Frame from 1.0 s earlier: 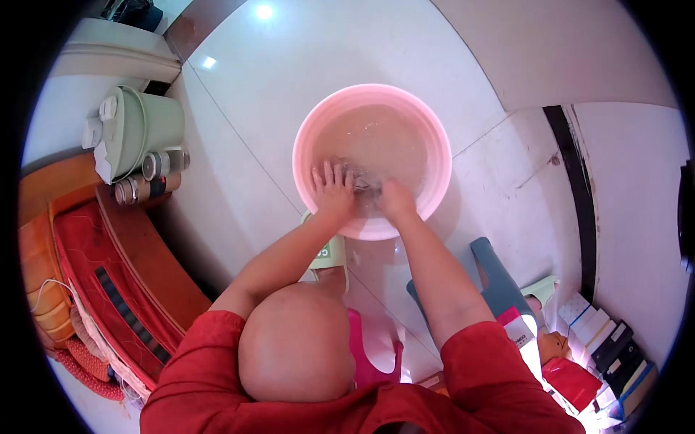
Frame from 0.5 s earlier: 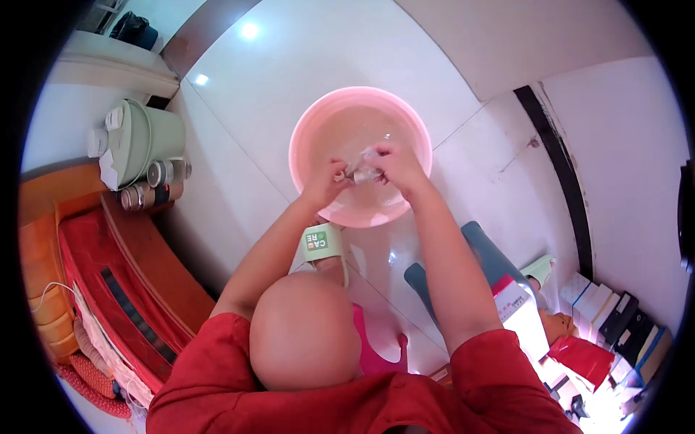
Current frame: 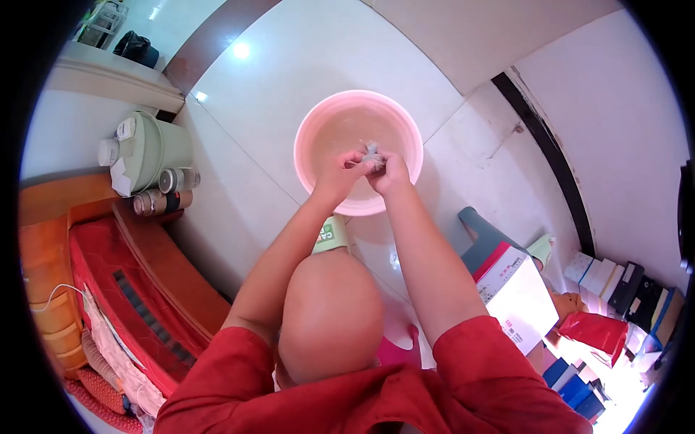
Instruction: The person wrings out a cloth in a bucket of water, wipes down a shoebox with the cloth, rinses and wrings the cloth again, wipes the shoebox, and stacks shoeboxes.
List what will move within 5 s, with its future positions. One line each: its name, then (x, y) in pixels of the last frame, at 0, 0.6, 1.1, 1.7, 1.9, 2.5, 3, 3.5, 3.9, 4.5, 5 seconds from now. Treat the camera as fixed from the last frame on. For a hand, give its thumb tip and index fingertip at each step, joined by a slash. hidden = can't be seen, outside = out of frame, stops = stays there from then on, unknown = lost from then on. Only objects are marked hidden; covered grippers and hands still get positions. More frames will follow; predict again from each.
small grey cloth: (371, 158) (373, 143) hidden hidden hidden (364, 150) (347, 157) (482, 240) (507, 335) (527, 308) (536, 386)
white shoebox with magenta lid: (517, 298) (517, 298) (517, 298) (517, 298) (517, 298) (517, 298) (517, 298) (517, 298) (517, 298) (511, 305) (537, 331)
left hand: (370, 163)/(367, 164) (331, 126)/(333, 125) (392, 153)/(362, 147) (396, 173)/(374, 156) (395, 174)/(372, 157) (377, 160)/(372, 140) (349, 171)/(352, 149) (473, 264)/(500, 220) (508, 340)/(514, 291) (484, 297)/(476, 277) (509, 344)/(503, 315)
right hand: (378, 144)/(367, 142) (366, 127)/(367, 123) (360, 131)/(353, 153) (367, 145)/(360, 162) (368, 146)/(362, 162) (401, 119)/(371, 129) (399, 177)/(408, 159) (503, 249)/(464, 224) (526, 341)/(518, 321) (514, 315)/(529, 310) (531, 389)/(542, 390)

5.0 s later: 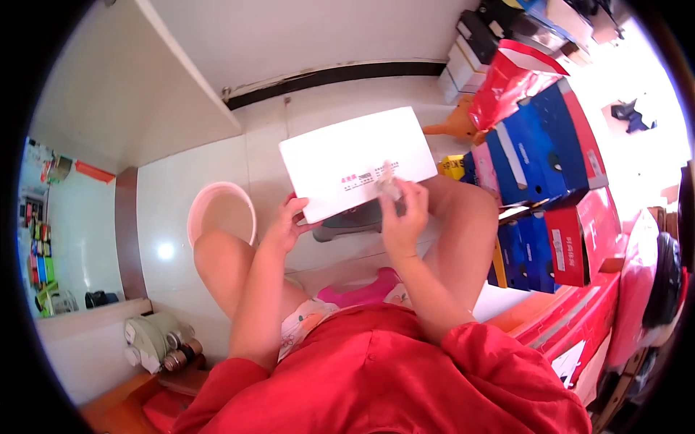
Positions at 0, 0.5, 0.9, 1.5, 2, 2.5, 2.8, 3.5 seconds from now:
small grey cloth: (387, 182) (512, 218) (597, 305) (570, 270) (579, 221) (574, 194) (551, 189) (549, 208)
white shoebox with magenta lid: (358, 163) (474, 121) (635, 267) (620, 247) (617, 241) (608, 238) stops
left hand: (304, 201)/(307, 194) (375, 216)/(343, 133) (623, 293)/(679, 268) (604, 258)/(632, 261) (589, 180)/(613, 167) (590, 165)/(610, 162) (560, 164)/(604, 160) (576, 185)/(609, 168)
right hand: (391, 189)/(404, 175) (495, 226)/(525, 214) (596, 296)/(615, 284) (578, 267)/(580, 257) (579, 224)/(601, 209) (574, 189)/(592, 195) (565, 186)/(580, 187) (558, 204)/(572, 193)

